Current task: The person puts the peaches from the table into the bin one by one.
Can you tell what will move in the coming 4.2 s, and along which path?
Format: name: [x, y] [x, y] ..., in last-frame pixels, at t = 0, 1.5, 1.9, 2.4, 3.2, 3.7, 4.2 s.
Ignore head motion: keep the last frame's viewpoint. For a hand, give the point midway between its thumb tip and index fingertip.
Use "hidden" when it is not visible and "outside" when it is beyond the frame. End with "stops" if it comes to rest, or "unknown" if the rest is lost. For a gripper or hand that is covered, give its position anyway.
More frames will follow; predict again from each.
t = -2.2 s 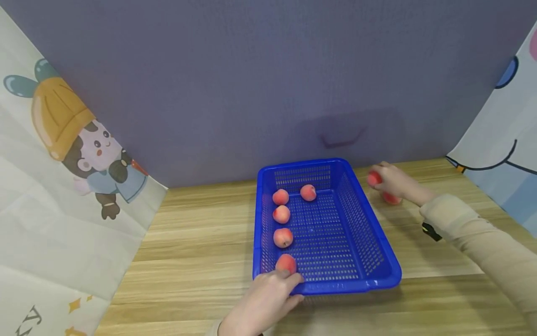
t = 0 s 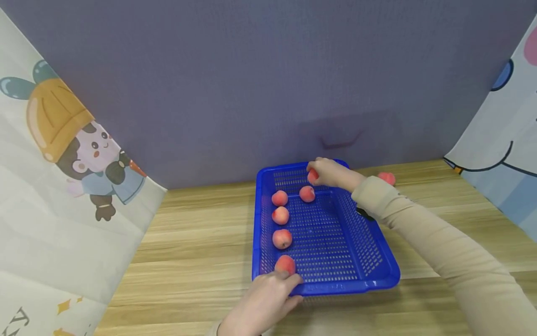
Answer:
pink-red peach: [315, 176] [298, 222] [300, 225] [301, 226] stops
left hand: [304, 297] [288, 320] stops
right hand: [313, 177] [303, 220] [303, 222] [303, 224] [302, 224] [304, 223] [302, 219]

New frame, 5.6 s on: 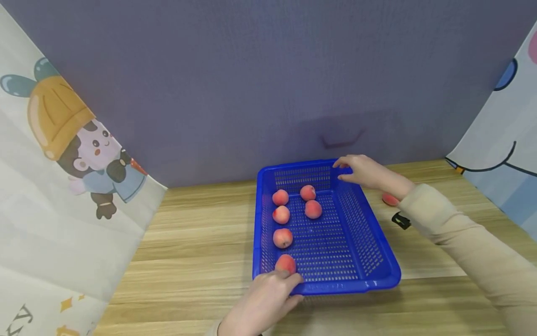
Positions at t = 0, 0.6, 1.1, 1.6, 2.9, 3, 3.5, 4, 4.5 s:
pink-red peach: [391, 199] [391, 199] [391, 199] [391, 199] [390, 195] [390, 195] [390, 196] [389, 194] [388, 188]
right hand: [340, 172] [364, 174] [381, 178] [384, 184] [389, 195] [389, 195] [390, 195] [388, 193] [386, 186]

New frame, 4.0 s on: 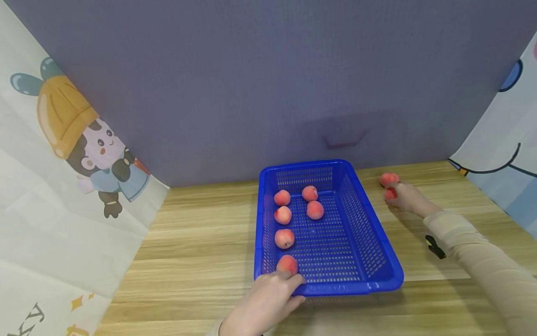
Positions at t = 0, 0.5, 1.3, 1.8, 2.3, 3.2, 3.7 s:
pink-red peach: [392, 195] [391, 189] [385, 178] [382, 171] [370, 162] [335, 164] [318, 180]
right hand: [391, 194] [389, 187] [387, 179] [382, 171] [370, 163] [334, 165] [317, 185]

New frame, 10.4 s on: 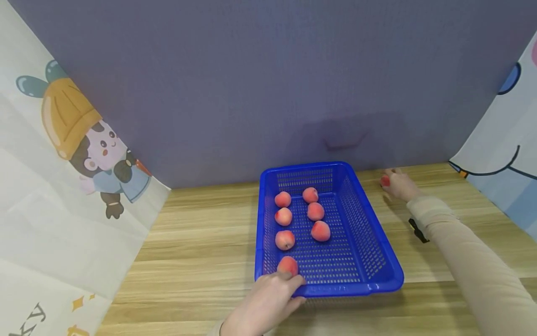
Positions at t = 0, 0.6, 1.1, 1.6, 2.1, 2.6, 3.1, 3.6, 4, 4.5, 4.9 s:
pink-red peach: [388, 181] [387, 183] [388, 183] [389, 182] [387, 171] [379, 162] [368, 159] [351, 165] [340, 173] [332, 190] [328, 208]
right hand: [389, 178] [389, 181] [387, 180] [390, 180] [389, 171] [381, 162] [370, 160] [352, 168] [342, 179] [332, 197] [325, 213]

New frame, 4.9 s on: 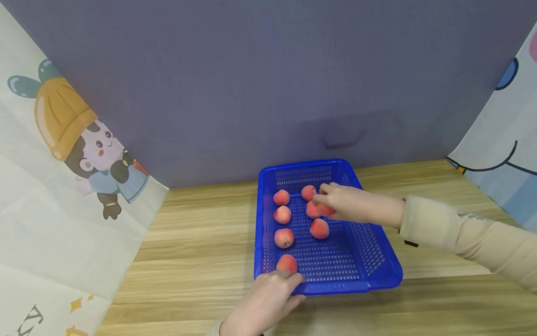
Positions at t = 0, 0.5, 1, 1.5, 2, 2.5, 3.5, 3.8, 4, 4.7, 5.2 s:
pink-red peach: [326, 206] [319, 229] [317, 242] [317, 251] [319, 255] [320, 259] [322, 264] [323, 265] [323, 266] [323, 266] [333, 270]
right hand: [324, 212] [321, 234] [318, 247] [315, 255] [315, 259] [317, 262] [313, 263] stops

